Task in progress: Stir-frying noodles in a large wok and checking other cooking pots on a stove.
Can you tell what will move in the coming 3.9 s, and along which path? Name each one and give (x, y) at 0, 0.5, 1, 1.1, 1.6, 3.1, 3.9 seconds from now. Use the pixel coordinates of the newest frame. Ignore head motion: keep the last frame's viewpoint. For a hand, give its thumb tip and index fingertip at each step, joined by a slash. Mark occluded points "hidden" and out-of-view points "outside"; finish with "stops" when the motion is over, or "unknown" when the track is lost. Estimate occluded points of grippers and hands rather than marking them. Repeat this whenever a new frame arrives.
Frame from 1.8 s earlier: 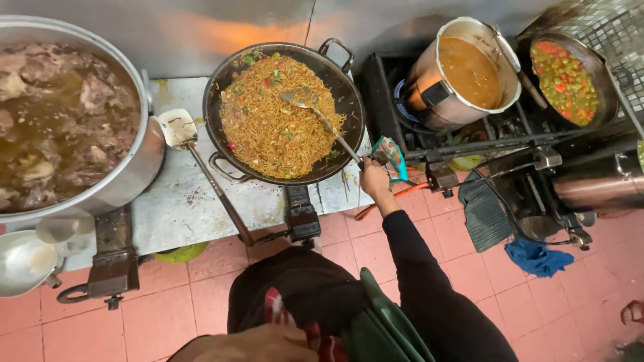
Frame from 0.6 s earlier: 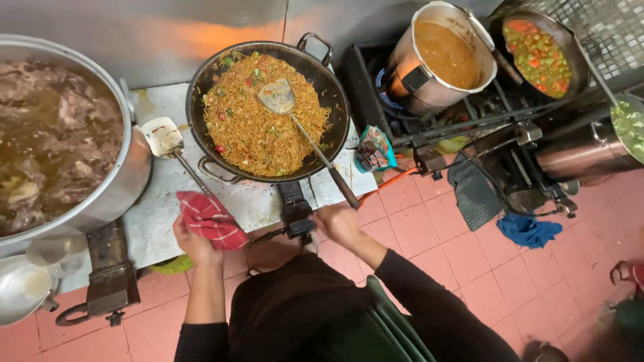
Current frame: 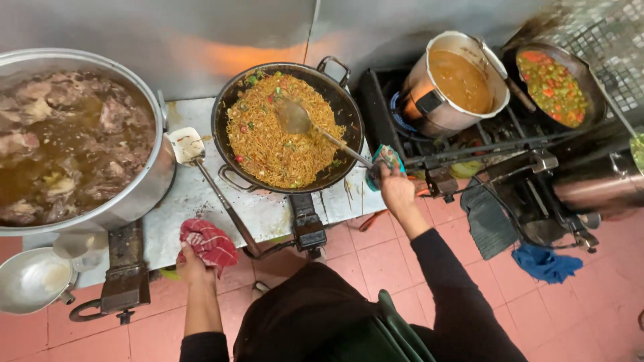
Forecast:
long metal spatula with dark handle: (332, 140) (341, 71) (293, 66) (289, 74) (350, 71) (337, 126) (347, 103)
red checked cloth: (208, 243) (231, 208) (255, 250) (253, 243) (234, 180) (233, 234) (221, 219)
left hand: (184, 235)/(184, 241) (208, 207)/(205, 215) (233, 259)/(235, 259) (232, 251)/(232, 253) (218, 179)/(211, 183) (211, 237)/(203, 231) (204, 221)/(196, 215)
right hand: (382, 180)/(383, 166) (378, 93)/(383, 76) (324, 60)/(325, 51) (319, 62)/(320, 56) (370, 61)/(373, 62) (367, 144)/(367, 141) (377, 105)/(377, 99)

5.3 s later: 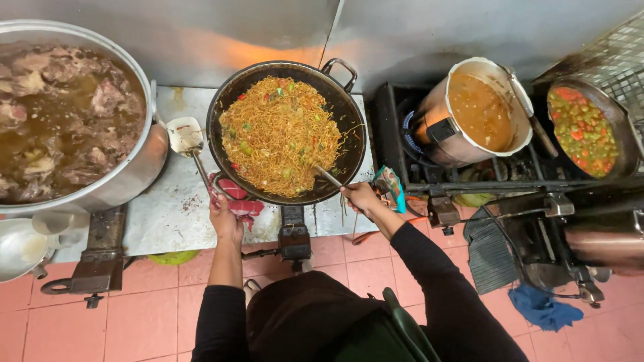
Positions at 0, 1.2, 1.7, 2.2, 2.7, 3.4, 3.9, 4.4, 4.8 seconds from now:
long metal spatula with dark handle: (328, 177) (354, 156) (356, 140) (377, 118) (375, 101) (360, 101) (377, 123) (314, 140) (343, 146)
red checked cloth: (236, 199) (211, 244) (208, 234) (234, 231) (278, 276) (266, 272) (240, 210) (217, 201) (201, 198)
large black wok of noodles: (286, 133) (280, 132) (280, 132) (280, 132) (280, 132) (280, 132) (279, 124) (274, 122) (277, 143)
left hand: (218, 196)/(213, 191) (187, 245)/(182, 240) (202, 239)/(187, 233) (231, 230)/(221, 226) (292, 275)/(280, 276) (268, 268)/(245, 264) (237, 211)/(238, 211) (217, 199)/(216, 198) (197, 192)/(190, 192)
right hand: (344, 189)/(343, 190) (378, 189)/(375, 174) (389, 175)/(388, 160) (402, 131)/(404, 125) (403, 99)/(415, 102) (394, 97)/(393, 84) (397, 114)/(407, 113) (325, 144)/(331, 146) (366, 168)/(368, 156)

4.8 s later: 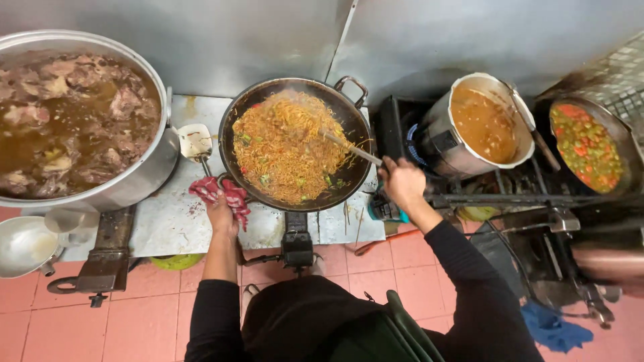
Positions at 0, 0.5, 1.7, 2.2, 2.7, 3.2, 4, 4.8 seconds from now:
long metal spatula with dark handle: (356, 151) (368, 136) (341, 101) (355, 124) (368, 128) stops
red checked cloth: (221, 197) (195, 221) (207, 178) (227, 195) (378, 213) (386, 218) (369, 217) (367, 219)
left hand: (218, 191)/(211, 192) (196, 214)/(181, 217) (202, 177)/(202, 179) (244, 199)/(225, 193) (365, 173)/(365, 171) (367, 147)/(370, 142) (372, 211)/(369, 201) (368, 212)/(366, 201)
right hand: (380, 170)/(382, 158) (390, 153)/(389, 142) (375, 93)/(372, 83) (390, 140)/(389, 125) (376, 211)/(376, 199) (381, 216)/(382, 203) (372, 156)/(369, 150) (388, 150)/(382, 148)

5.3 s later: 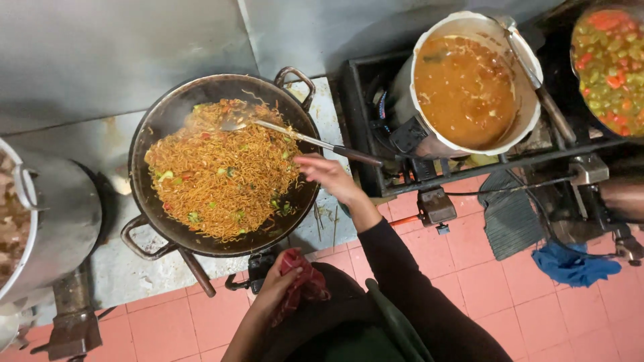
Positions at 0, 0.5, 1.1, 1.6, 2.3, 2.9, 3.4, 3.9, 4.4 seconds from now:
long metal spatula with dark handle: (304, 138) (271, 143) (299, 128) (277, 156) (268, 187) (243, 213) (288, 172) (267, 192) (271, 215)
red checked cloth: (299, 280) (255, 311) (121, 262) (141, 245) (132, 279) (137, 277) (152, 251) (166, 264) (156, 270)
large black wok of noodles: (225, 165) (225, 165) (215, 168) (223, 168) (203, 182) (203, 182) (188, 177) (195, 184) (203, 186)
left hand: (300, 271)/(301, 250) (246, 305)/(246, 287) (93, 265)/(87, 264) (120, 243)/(124, 240) (106, 287)/(101, 285) (112, 279)/(110, 275) (126, 252)/(132, 245) (133, 261)/(141, 253) (128, 272)/(135, 266)
right hand: (309, 175)/(298, 157) (324, 172)/(322, 155) (331, 132)/(343, 133) (290, 162)/(300, 159) (302, 211)/(306, 190) (284, 234)/(277, 215) (297, 147)/(314, 142) (274, 200)/(283, 197) (288, 232)/(291, 224)

